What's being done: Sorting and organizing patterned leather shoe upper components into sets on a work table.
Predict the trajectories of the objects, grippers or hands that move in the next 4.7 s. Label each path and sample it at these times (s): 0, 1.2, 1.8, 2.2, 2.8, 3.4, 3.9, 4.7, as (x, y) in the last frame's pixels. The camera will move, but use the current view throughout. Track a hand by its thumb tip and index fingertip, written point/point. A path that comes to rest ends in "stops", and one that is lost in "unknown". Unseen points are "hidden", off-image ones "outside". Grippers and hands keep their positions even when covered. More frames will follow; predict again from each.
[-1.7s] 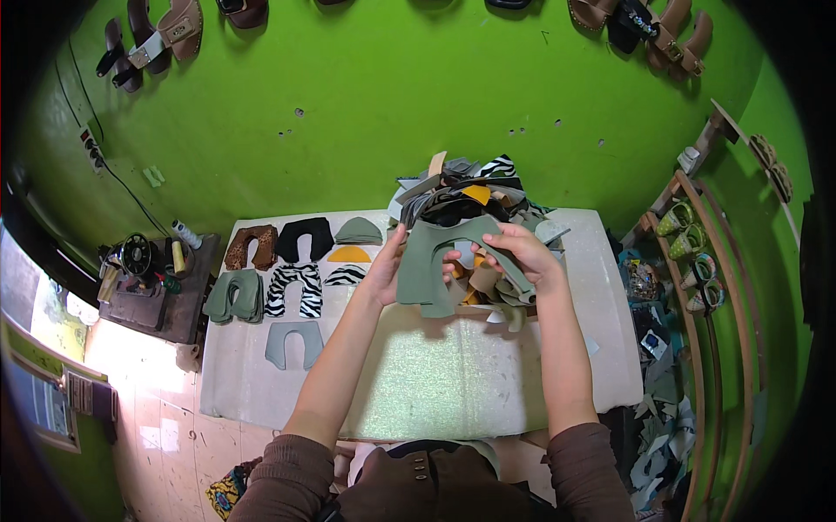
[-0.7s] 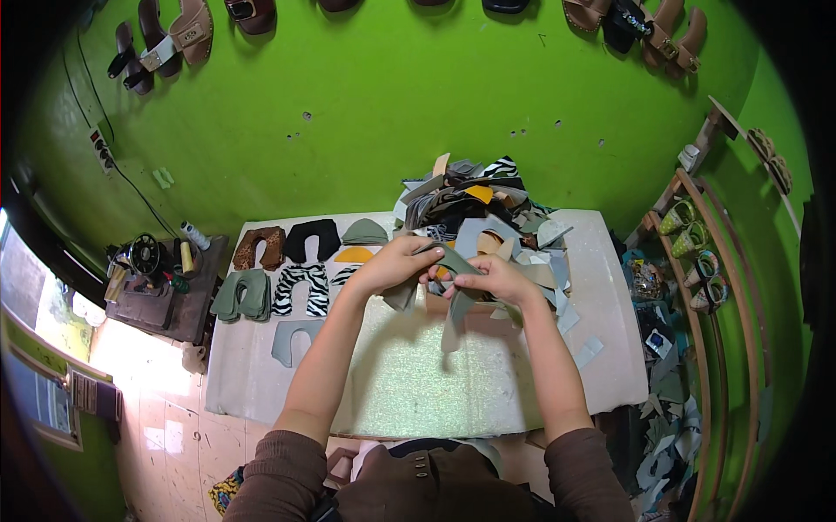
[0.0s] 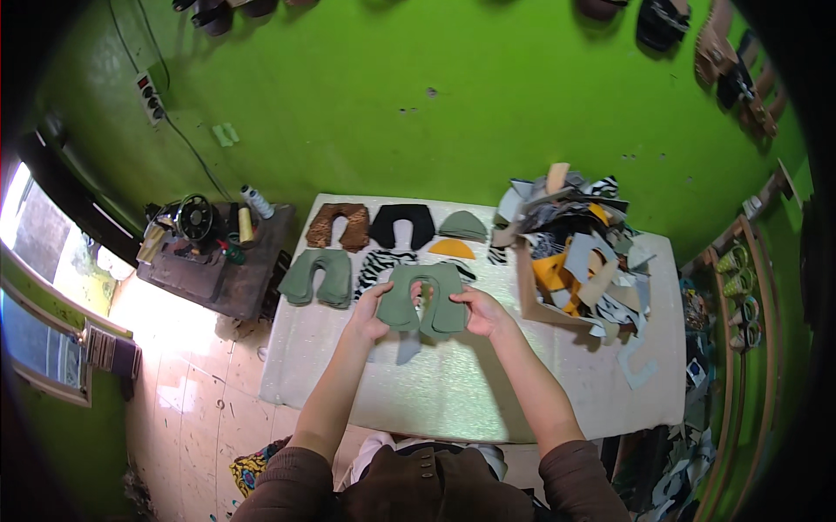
green U-shaped leather uppers: (423, 277) (326, 263) stops
grey U-shaped leather upper: hidden hidden hidden hidden (582, 250) (586, 271) (566, 284) (568, 272)
left hand: (394, 285)/(414, 283) (324, 280)/(322, 257) (329, 291)/(320, 269) (416, 302)/(406, 278) (558, 281)/(552, 268) (580, 272)/(583, 261) (562, 283)/(566, 268) (573, 250)/(580, 249)
right hand: (453, 296)/(439, 285) (331, 282)/(339, 260) unknown

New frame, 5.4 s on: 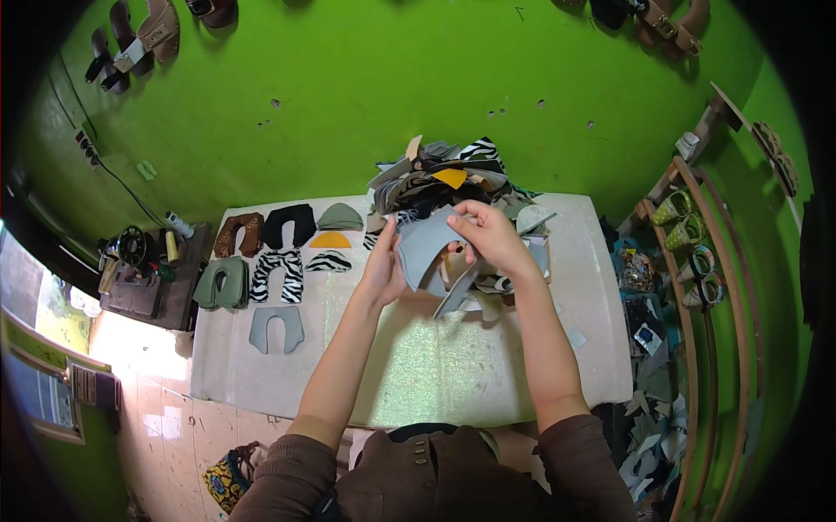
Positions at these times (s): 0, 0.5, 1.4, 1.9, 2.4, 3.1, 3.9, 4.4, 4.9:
grey U-shaped leather upper: (426, 241) (428, 286) (396, 267) (317, 311) (277, 318) stops
left hand: (403, 223)/(431, 227) (425, 243)/(445, 254) (377, 262)/(386, 267) (302, 324)/(310, 321) (267, 335)/(271, 330) (284, 342)/(275, 321) (374, 342)/(376, 327) (428, 317)/(429, 302) (450, 301)/(450, 287)
right hand: (450, 220)/(445, 221) (434, 260)/(432, 253) (426, 280)/(418, 261) (345, 318)/(340, 303) (302, 331)/(303, 317) (288, 339)/(297, 318) (393, 342)/(386, 328) (445, 316)/(438, 302) (487, 300)/(477, 281)

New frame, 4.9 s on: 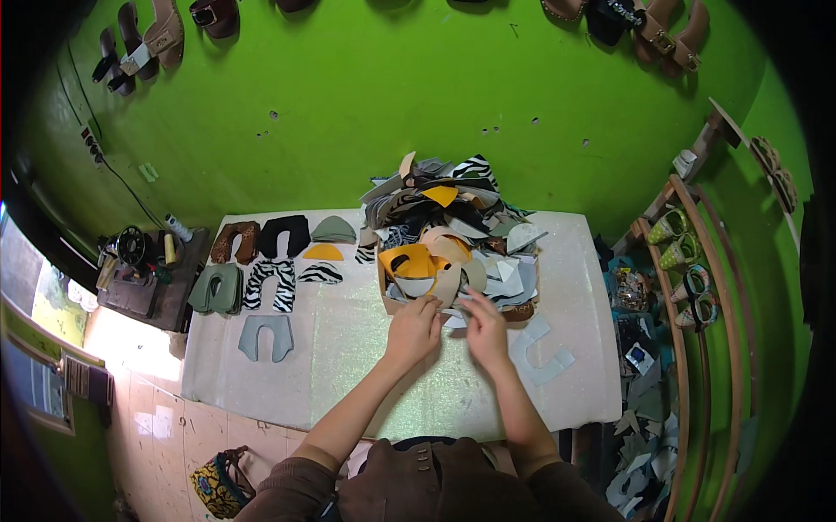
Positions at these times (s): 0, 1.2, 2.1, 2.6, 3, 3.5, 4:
grey U-shaped leather upper: hidden (467, 247) (426, 230) (466, 265) (460, 268) (457, 254) (440, 283)
left hand: (438, 316)/(438, 303) (446, 252)/(430, 223) (388, 235)/(395, 232) (435, 268)/(426, 237) (448, 278)/(451, 277) (425, 251)/(429, 255) (442, 270)/(441, 265)
right hand: (475, 317)/(465, 298) (491, 239)/(487, 234) (468, 266)/(464, 261) (463, 260)/(461, 255) (476, 257)/(474, 253) (494, 260)/(492, 256) (451, 291)/(448, 284)

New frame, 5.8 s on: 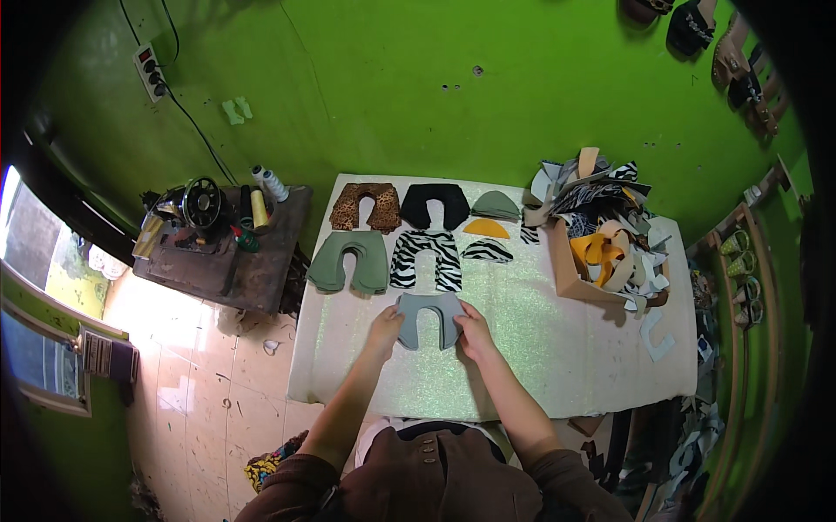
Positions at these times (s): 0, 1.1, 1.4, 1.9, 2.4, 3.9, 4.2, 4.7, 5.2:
grey U-shaped leather upper: hidden hidden hidden hidden hidden hidden hidden (634, 282) (647, 242)
left hand: (402, 315)/(404, 306) (415, 317)/(410, 294) (420, 316)/(418, 294) (408, 310)/(406, 296) (398, 302)/(395, 295) (532, 322)/(523, 306) (583, 306)/(577, 287) (602, 294)/(598, 276) (625, 283)/(622, 264)
right hand: (455, 316)/(453, 299) (434, 310)/(431, 297) (434, 312)/(432, 296) (445, 312)/(443, 298) (446, 307)/(443, 298) (552, 324)/(551, 308) (603, 312)/(604, 297) (634, 286)/(636, 282) (659, 241)/(648, 232)

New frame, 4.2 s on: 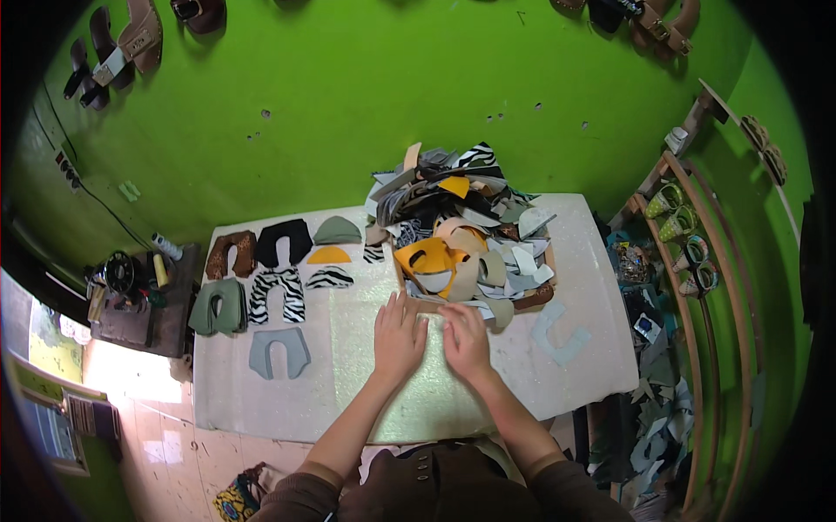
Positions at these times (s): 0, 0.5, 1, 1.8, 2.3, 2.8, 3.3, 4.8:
grey U-shaped leather upper: hidden (514, 280) (498, 236) (467, 262) (459, 267) (463, 301) (444, 309) (444, 292)
left hand: (424, 323)/(416, 303) (451, 306)/(443, 286) (465, 292)/(460, 270) (455, 293)/(453, 260) (440, 288)/(432, 273) (445, 292)/(442, 285) (418, 298)/(422, 303) (434, 275)/(439, 267)
right hand: (450, 327)/(445, 310) (513, 286)/(518, 280) (515, 231)/(500, 223) (486, 274)/(474, 252) (485, 282)/(478, 255) (459, 305)/(457, 290) (465, 311)/(460, 309) (508, 274)/(509, 265)

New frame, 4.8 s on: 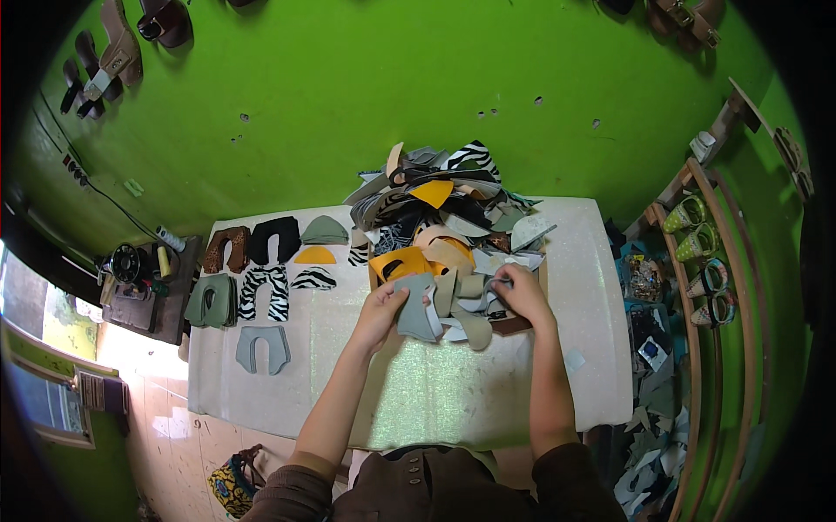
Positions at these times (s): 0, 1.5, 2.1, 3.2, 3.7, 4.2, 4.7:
grey U-shaped leather upper: (417, 305) (416, 331) (424, 335) (387, 331) (308, 351) (274, 338) (278, 336)
grey U-shaped leather upper: (494, 283) (478, 299) (436, 330) (390, 330) (309, 351) (275, 338) (279, 337)
left hand: (406, 287)/(415, 277) (408, 314)/(428, 289) (429, 332)/(437, 315) (349, 341)/(377, 341) (281, 357)/(301, 355) (256, 352)/(265, 345) (260, 349)/(267, 340)
right hand: (496, 287)/(498, 276) (484, 291)/(474, 289) (447, 349)/(438, 317) (417, 334)/(408, 323) (328, 362)/(323, 351) (289, 349)/(286, 340) (291, 348)/(296, 331)

